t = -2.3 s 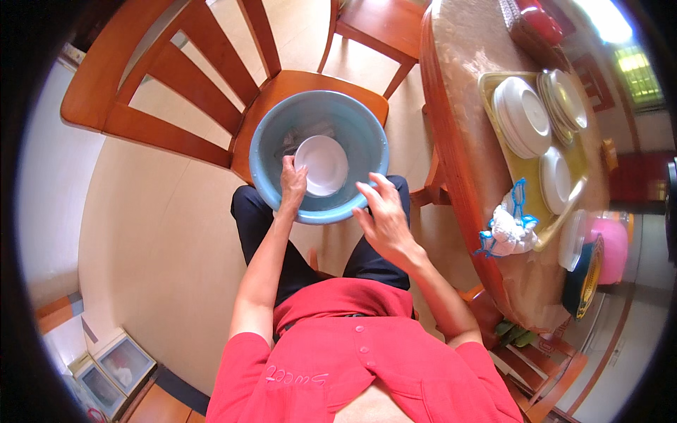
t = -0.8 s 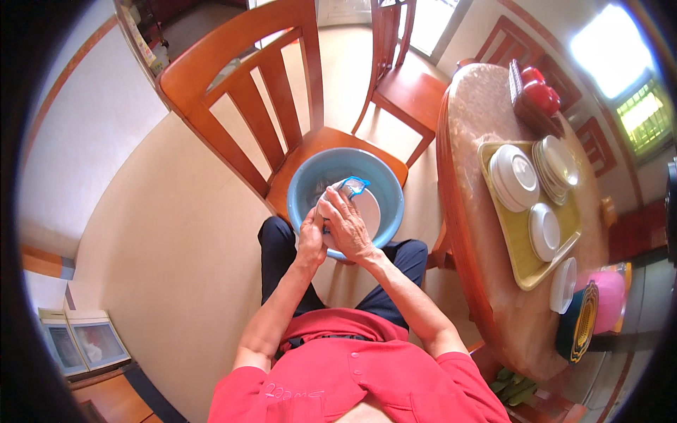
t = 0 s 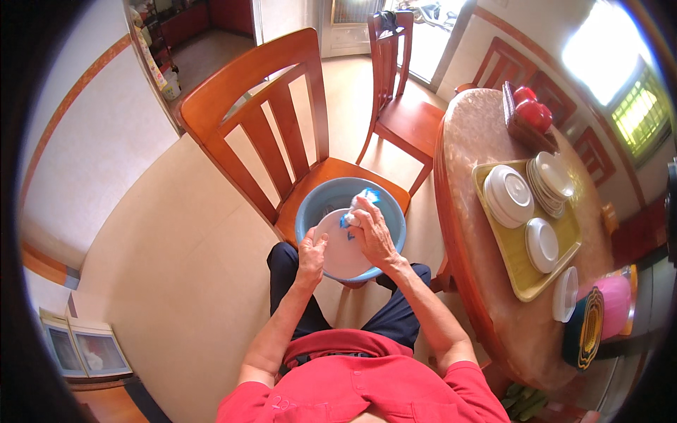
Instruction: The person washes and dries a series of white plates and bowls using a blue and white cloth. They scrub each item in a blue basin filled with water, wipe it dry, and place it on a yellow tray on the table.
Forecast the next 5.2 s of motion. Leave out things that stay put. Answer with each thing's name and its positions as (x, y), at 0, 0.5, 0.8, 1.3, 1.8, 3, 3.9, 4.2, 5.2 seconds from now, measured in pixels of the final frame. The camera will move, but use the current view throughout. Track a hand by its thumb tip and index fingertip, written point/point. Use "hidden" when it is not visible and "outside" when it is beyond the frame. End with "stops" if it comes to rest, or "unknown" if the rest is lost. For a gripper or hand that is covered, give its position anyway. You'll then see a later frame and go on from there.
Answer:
white plate: (345, 244) (353, 252) (349, 243) (356, 221) (349, 243) (351, 246) (363, 247) (366, 240) (356, 251)
blue and white cloth: (360, 208) (340, 228) (365, 215) (384, 223) (365, 221) (363, 224) (387, 235) (394, 226) (348, 215)
left hand: (326, 232)/(329, 225) (333, 229)/(340, 224) (326, 220)/(332, 216) (340, 222)/(333, 211) (329, 216)/(340, 216) (327, 223)/(337, 222) (358, 268)/(370, 254) (360, 261)/(363, 244) (352, 256)/(353, 238)
right hand: (351, 232)/(353, 216) (346, 242)/(338, 210) (357, 229)/(368, 200) (375, 224)/(378, 213) (354, 242)/(365, 217) (361, 227)/(373, 210) (395, 224)/(388, 221) (413, 224)/(400, 215) (348, 227)/(351, 201)

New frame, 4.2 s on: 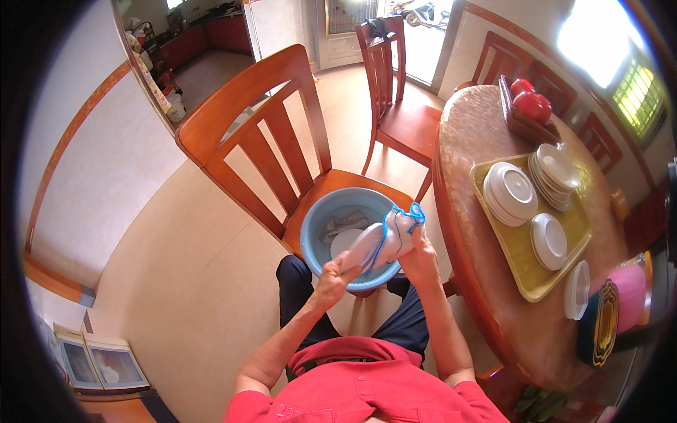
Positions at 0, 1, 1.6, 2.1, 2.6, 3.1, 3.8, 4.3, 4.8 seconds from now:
white plate: (366, 249) (357, 260) (339, 240) (358, 271) (361, 247) (357, 256) (342, 234) (354, 242) (353, 245)
blue and white cloth: (394, 234) (346, 226) (350, 233) (355, 234) (376, 223) (357, 219) (361, 248) (384, 230) (335, 253)
left hand: (361, 270)/(364, 253) (352, 265)/(353, 248) (330, 251)/(330, 236) (355, 266)/(359, 248) (370, 274)/(366, 254) (358, 279)/(359, 254) (342, 257)/(342, 240) (346, 256)/(346, 233) (353, 270)/(351, 248)
right hand: (412, 230)/(399, 222) (346, 237)/(347, 212) (353, 247)/(353, 220) (357, 231)/(358, 221) (376, 221)/(369, 220) (354, 234)/(350, 221) (358, 253)/(362, 227) (386, 219)/(376, 219) (340, 262)/(330, 247)

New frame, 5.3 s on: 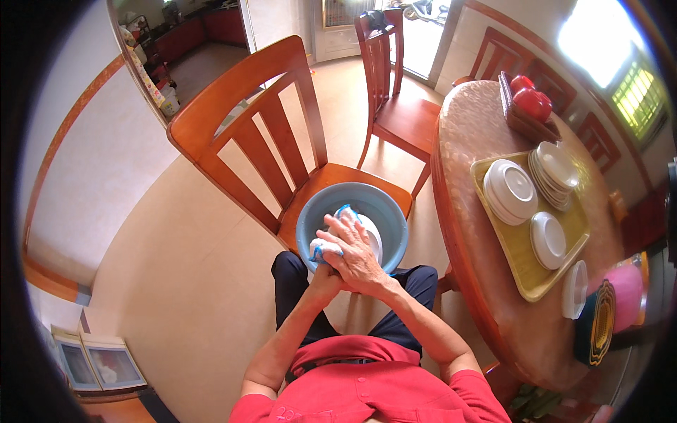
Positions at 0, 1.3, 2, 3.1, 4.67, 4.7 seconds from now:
white plate: (354, 243) (355, 282) (358, 256) (355, 244) (380, 233) (382, 233)
blue and white cloth: (330, 243) (353, 260) (385, 243) (346, 249) (428, 267) (437, 271)
left hand: (354, 276)/(350, 246) (346, 268)/(355, 257) (347, 244)/(346, 230) (321, 233)/(336, 229) (348, 222)/(354, 215) (352, 221)/(357, 215)
right hand: (332, 251)/(328, 230) (358, 266)/(348, 243) (376, 242)/(377, 225) (338, 271)/(337, 247) (426, 267)/(424, 262) (439, 270)/(440, 258)

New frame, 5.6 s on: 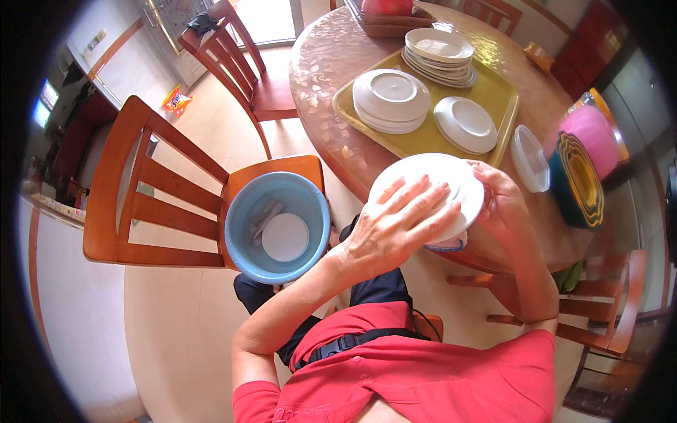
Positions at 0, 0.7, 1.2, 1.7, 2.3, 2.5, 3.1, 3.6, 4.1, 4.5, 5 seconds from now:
white plate: (426, 198) (482, 128) (470, 118) (466, 123) stops
blue and white cloth: (449, 243) (449, 243) (449, 243) (449, 243) (449, 243) (449, 243) (449, 243) (449, 243) (449, 243) (449, 243) (422, 223)
white plate: (285, 237) (285, 237) (285, 237) (285, 237) (285, 237) (285, 237) (285, 237) (285, 237) (285, 238) (277, 240) (256, 229)
left hand: (420, 224)/(449, 200) (454, 131)/(450, 124) (447, 121)/(450, 123) (448, 130)/(445, 131) (448, 129)/(446, 133) (448, 136)/(446, 133) (276, 208)/(277, 201) (278, 249)/(268, 247) (269, 251)/(267, 251) (265, 245)/(262, 243) (251, 241)/(250, 238)
right hand: (479, 164)/(455, 163) (516, 116)/(503, 112) (492, 105)/(485, 104) (485, 109)/(479, 105) (488, 108)/(482, 104) (489, 107)/(484, 104) (474, 147)/(465, 133) (387, 243)/(378, 231) (399, 245)/(391, 237) (432, 233)/(423, 212) (446, 233)/(431, 219)

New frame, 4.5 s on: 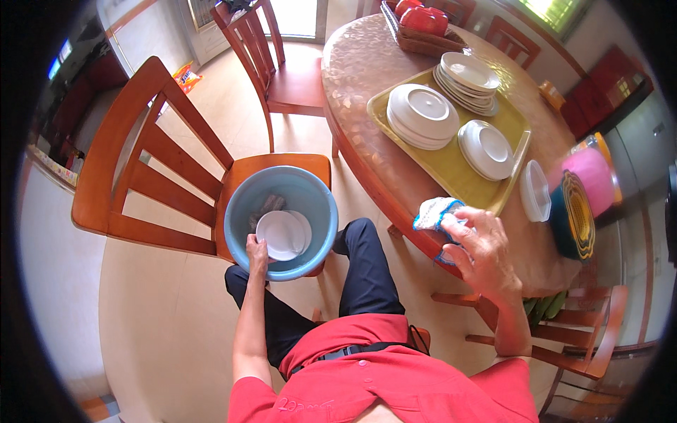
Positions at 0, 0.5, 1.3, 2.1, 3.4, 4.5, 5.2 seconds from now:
blue and white cloth: (439, 220) (444, 236) (250, 228) (254, 227) (311, 196) (270, 223) (294, 215)
white plate: (280, 235) (269, 220) (266, 226) (256, 228) (261, 234) (247, 244) (260, 241)
left hand: (263, 238)/(260, 235) (255, 232)/(254, 228) (252, 243)/(245, 228) (241, 235)/(244, 227) (267, 245)/(260, 229) (242, 246)/(240, 232) (253, 241)/(250, 222)
right hand: (453, 247)/(449, 227) (461, 250)/(451, 234) (264, 247)/(247, 232) (258, 257)/(255, 253) (308, 188)/(300, 190) (264, 208)/(257, 194) (289, 191)/(280, 198)

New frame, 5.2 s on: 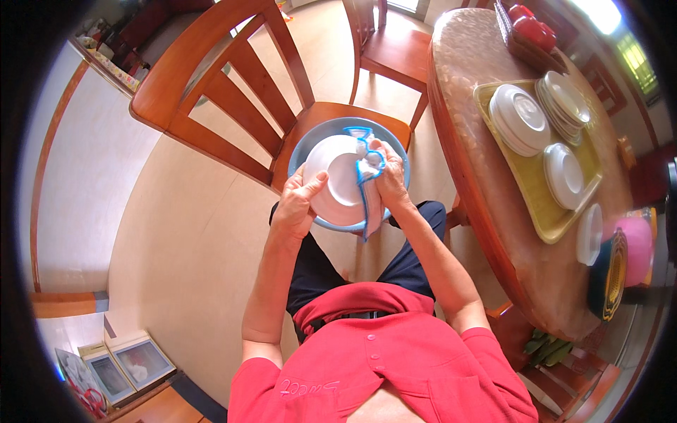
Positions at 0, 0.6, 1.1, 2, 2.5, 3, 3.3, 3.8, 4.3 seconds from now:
blue and white cloth: (368, 169) (322, 179) (317, 181) (323, 181) (379, 186) (393, 178) (341, 183) (359, 181) (369, 190)
white plate: (341, 180) (350, 177) (344, 178) (348, 178) (355, 192) (345, 199) (351, 216) (344, 197) (341, 184)
left hand: (327, 179)/(327, 160) (348, 210)/(343, 175) (343, 212)/(338, 175) (351, 215)/(349, 179) (356, 218)/(362, 190) (335, 205)/(334, 183) (344, 197)/(343, 179) (320, 197)/(326, 176) (322, 176)/(316, 153)
right hand: (375, 143)/(362, 148) (335, 199)/(329, 184) (330, 193)/(322, 181) (337, 191)/(328, 176) (387, 178)/(384, 154) (389, 168)/(386, 161) (341, 212)/(321, 170) (350, 170)/(353, 160) (366, 177)/(364, 170)

